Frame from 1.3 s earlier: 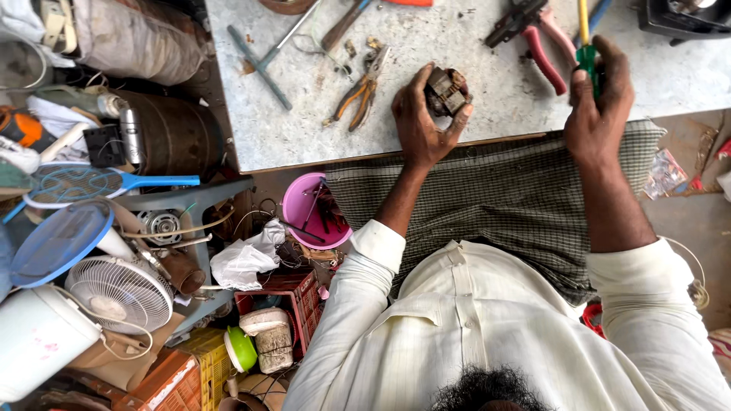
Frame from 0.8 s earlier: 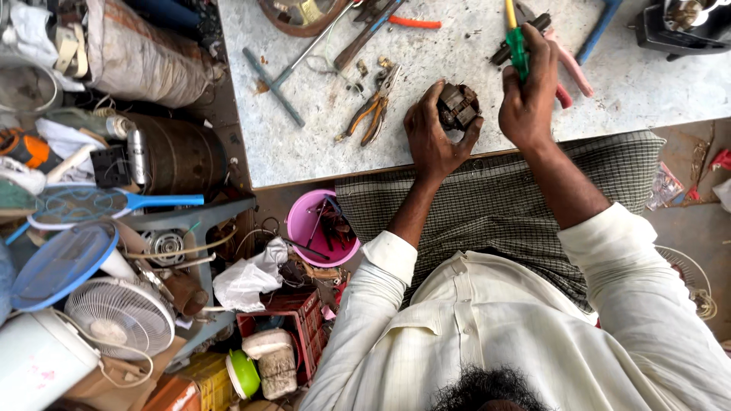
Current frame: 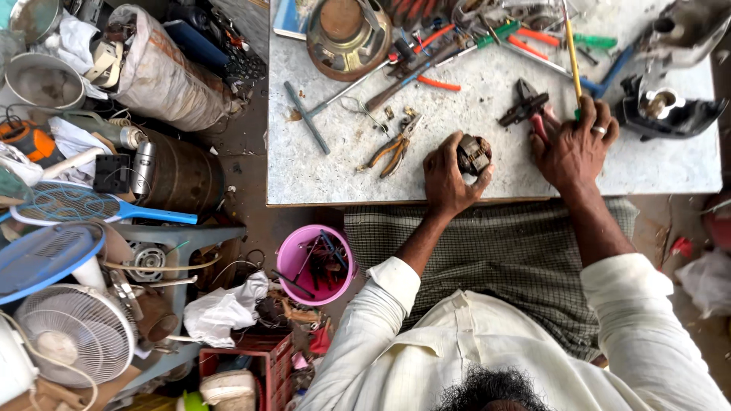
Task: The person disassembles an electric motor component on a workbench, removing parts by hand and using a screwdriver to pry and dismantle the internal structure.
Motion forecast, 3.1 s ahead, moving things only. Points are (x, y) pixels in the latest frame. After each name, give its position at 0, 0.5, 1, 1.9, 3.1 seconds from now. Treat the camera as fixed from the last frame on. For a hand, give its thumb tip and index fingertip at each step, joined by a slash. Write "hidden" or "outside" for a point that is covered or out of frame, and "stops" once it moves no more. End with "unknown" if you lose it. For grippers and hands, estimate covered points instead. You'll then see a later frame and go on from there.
motor stator with copper windings: (473, 155) (480, 152) (483, 150) (477, 157) (482, 130)
green-handled screwdriver with yellow shaft: (577, 86) (575, 55) stops
red-handled pliers: (537, 115) (536, 55) outside hidden hidden
left hand: (491, 167)/(457, 132) (497, 167)/(466, 131) (501, 165)/(467, 127) (495, 166)/(462, 134) (506, 138)/(467, 108)
right hand: (537, 143)/(560, 126) (554, 85)/(554, 90) (445, 12)/(443, 14) (554, 103)/(548, 88) (567, 170)/(560, 158)

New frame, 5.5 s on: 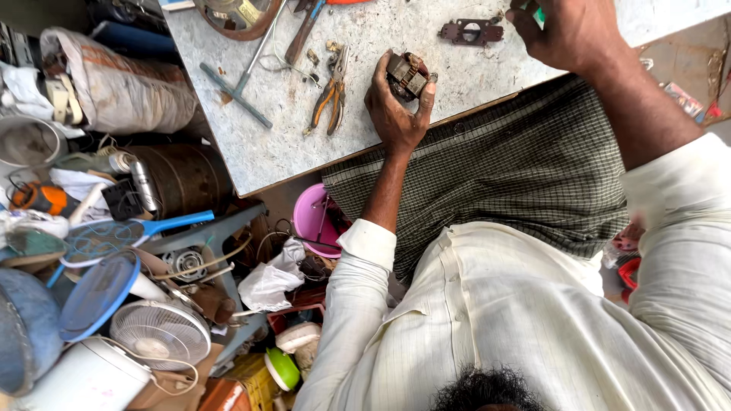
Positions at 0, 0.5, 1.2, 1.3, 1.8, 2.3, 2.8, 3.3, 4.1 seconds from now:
motor stator with copper windings: (408, 75) (407, 71) (409, 69) (409, 68) (413, 71) (410, 74) (410, 103) (398, 73) (405, 65)
dark flat metal bracket plate: (471, 32) (471, 23) (472, 21) (471, 20) (475, 19) (476, 17) (473, 22) (474, 9) (467, 18)
left hand: (430, 85)/(384, 54) (425, 88)/(386, 53) (396, 85)/(388, 50) (395, 86)/(388, 51) (441, 86)/(392, 39) (439, 102)/(382, 53) (444, 128)/(374, 98) (419, 84)/(372, 54) (426, 95)/(376, 53)

